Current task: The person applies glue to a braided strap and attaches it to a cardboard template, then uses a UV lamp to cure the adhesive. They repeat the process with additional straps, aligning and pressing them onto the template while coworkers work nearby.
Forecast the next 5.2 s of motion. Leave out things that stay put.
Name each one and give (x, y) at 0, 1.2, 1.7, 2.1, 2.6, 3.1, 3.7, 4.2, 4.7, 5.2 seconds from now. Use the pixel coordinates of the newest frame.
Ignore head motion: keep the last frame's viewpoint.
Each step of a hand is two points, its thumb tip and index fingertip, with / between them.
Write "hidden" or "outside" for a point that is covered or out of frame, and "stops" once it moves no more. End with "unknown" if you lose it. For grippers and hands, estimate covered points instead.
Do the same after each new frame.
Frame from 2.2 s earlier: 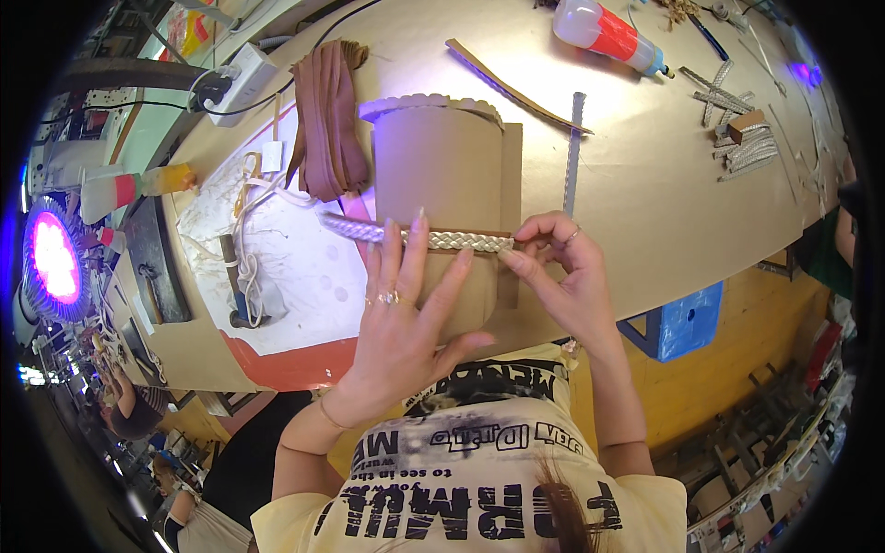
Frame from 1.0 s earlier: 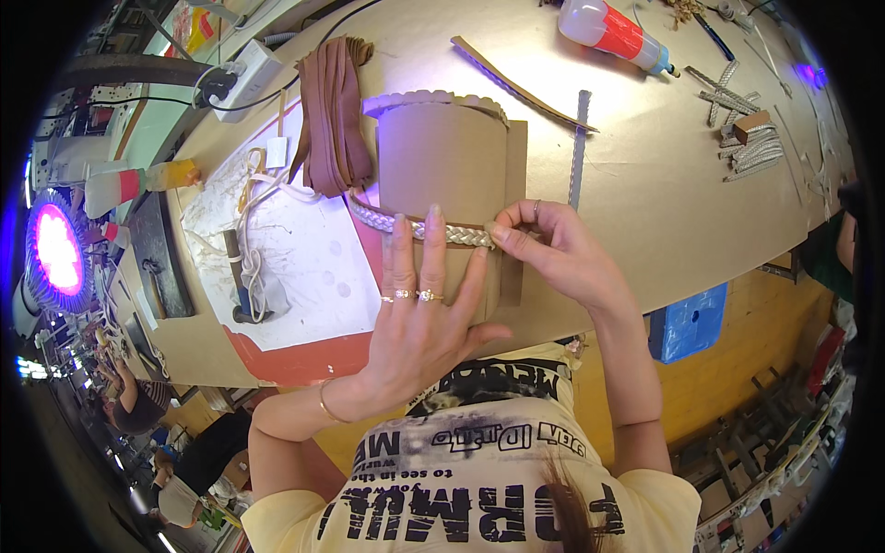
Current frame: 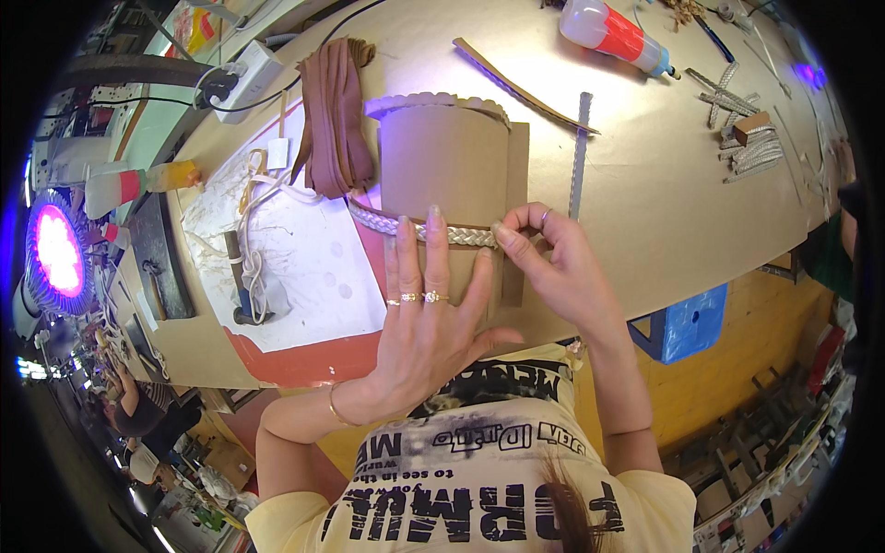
silver braided strap with brown backing: (420, 231) (423, 252) (449, 242) (473, 227) (429, 232) (405, 213) (240, 234) (225, 261) (208, 257) (277, 287)
right hand: (498, 231)/(503, 235) (411, 333)/(432, 222) (462, 316)/(498, 205) (523, 265)/(553, 196) (489, 260)/(498, 227) (452, 249)/(466, 230) (265, 218)/(283, 217) (291, 203)/(292, 186) (439, 124)/(433, 104) (619, 104)/(627, 99)

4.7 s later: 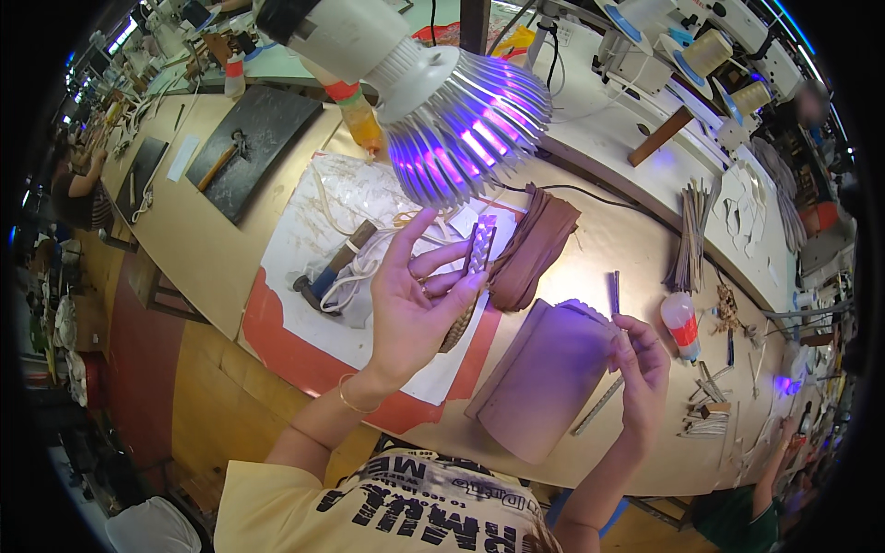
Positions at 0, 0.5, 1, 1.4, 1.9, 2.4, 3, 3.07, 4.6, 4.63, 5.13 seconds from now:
silver braided strap with brown backing: (472, 281) (445, 355) stops
silver braided strap with brown backing: (615, 301) (615, 301) (628, 316) (601, 303) (541, 275) (533, 269) (515, 268) (524, 272) (693, 404) (692, 405) (670, 399)
left hand: (477, 278)/(431, 207) (408, 302)/(406, 273) (559, 345)/(570, 312) (608, 314)/(590, 252) (515, 239)/(511, 225) (450, 210)/(453, 195) (443, 236)/(451, 217) (457, 247)/(467, 222) (682, 413)/(703, 408) (683, 417)/(704, 410) (674, 410)/(683, 403)
right hand: (619, 336)/(615, 320) (661, 366)/(664, 364) (634, 348)/(635, 341) (617, 367)/(611, 359) (578, 337)/(572, 320) (563, 317)/(567, 284) (593, 327)/(613, 292) (601, 333)/(615, 304) (695, 418)/(717, 406) (695, 420)/(715, 409) (682, 412)/(690, 406)

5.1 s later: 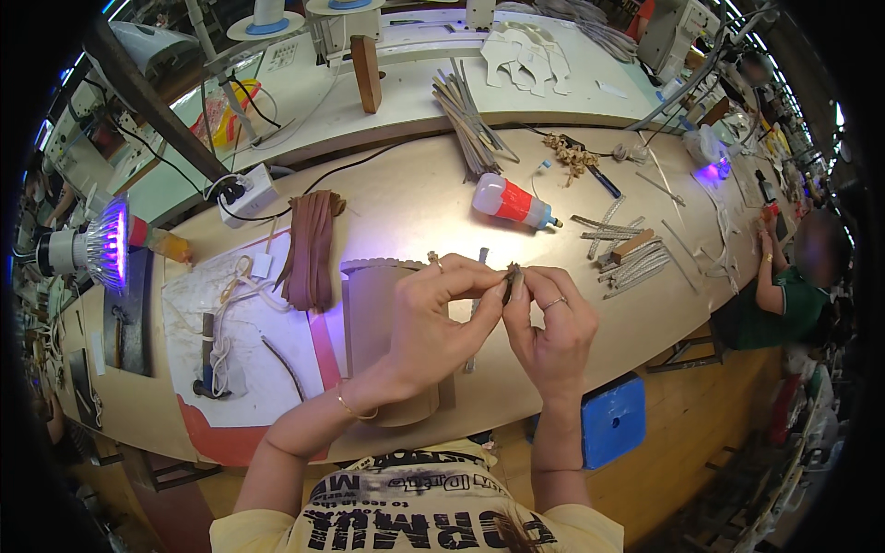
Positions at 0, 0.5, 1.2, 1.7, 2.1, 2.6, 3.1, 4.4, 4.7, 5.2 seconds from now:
silver braided strap with brown backing: (512, 281) (491, 228) (456, 206) stops
silver braided strip with gray underside: (476, 307) (476, 307) (476, 307) (490, 317) (497, 313) (372, 286) (273, 307) (289, 225) (353, 240) (367, 242)
left hand: (496, 292)/(501, 278) (443, 196)/(452, 183) (284, 278)/(284, 263) (310, 262)/(297, 254) (306, 264)/(294, 254) (370, 318)/(368, 284) (254, 281)/(263, 277) (300, 323)/(286, 315) (292, 316)/(285, 305) (301, 241)/(298, 236)
right hand: (518, 286)/(521, 274) (497, 242)/(492, 226) (501, 321)/(478, 308) (507, 324)/(494, 311) (512, 313)/(495, 304) (423, 303)/(419, 287) (292, 300)/(297, 295) (322, 168)/(305, 169) (377, 165)/(373, 189) (382, 239)/(400, 240)

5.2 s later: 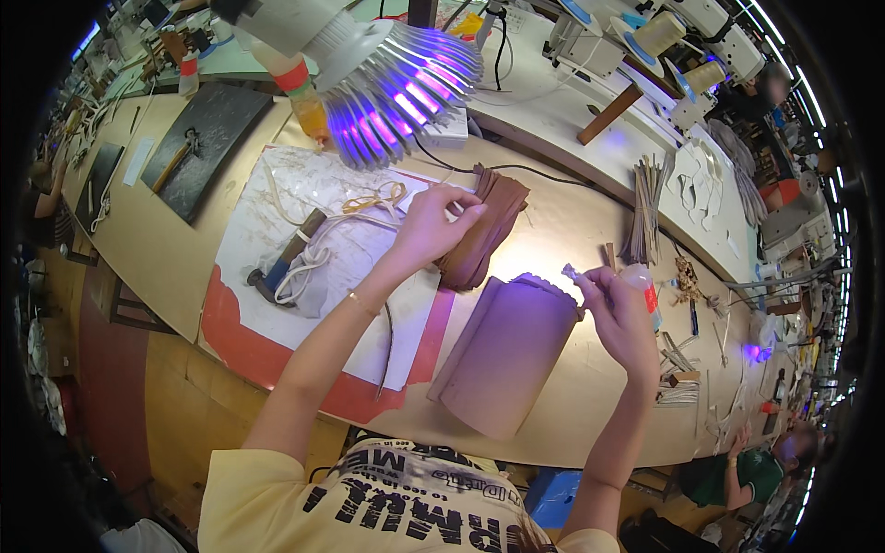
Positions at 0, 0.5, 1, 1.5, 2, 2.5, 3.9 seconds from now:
silver braided strip with gray underside: (577, 278) (538, 196) (520, 187) (518, 187) (669, 345) (637, 358) (582, 396)
single brown leather strip: hidden hidden (488, 221) (511, 312) (589, 430) (533, 361) (502, 343)
left hand: (479, 214)/(471, 205) (498, 197)/(483, 192) (496, 179)/(493, 177) (484, 288)/(501, 273) (573, 405)/(575, 399) (505, 342)/(502, 340) (461, 307)/(460, 305)
right hand: (580, 279)/(582, 285) (526, 204)/(538, 206) (506, 195)/(520, 198) (502, 193)/(519, 194) (720, 307)/(716, 316) (684, 321)/(677, 323) (586, 358)/(575, 358)

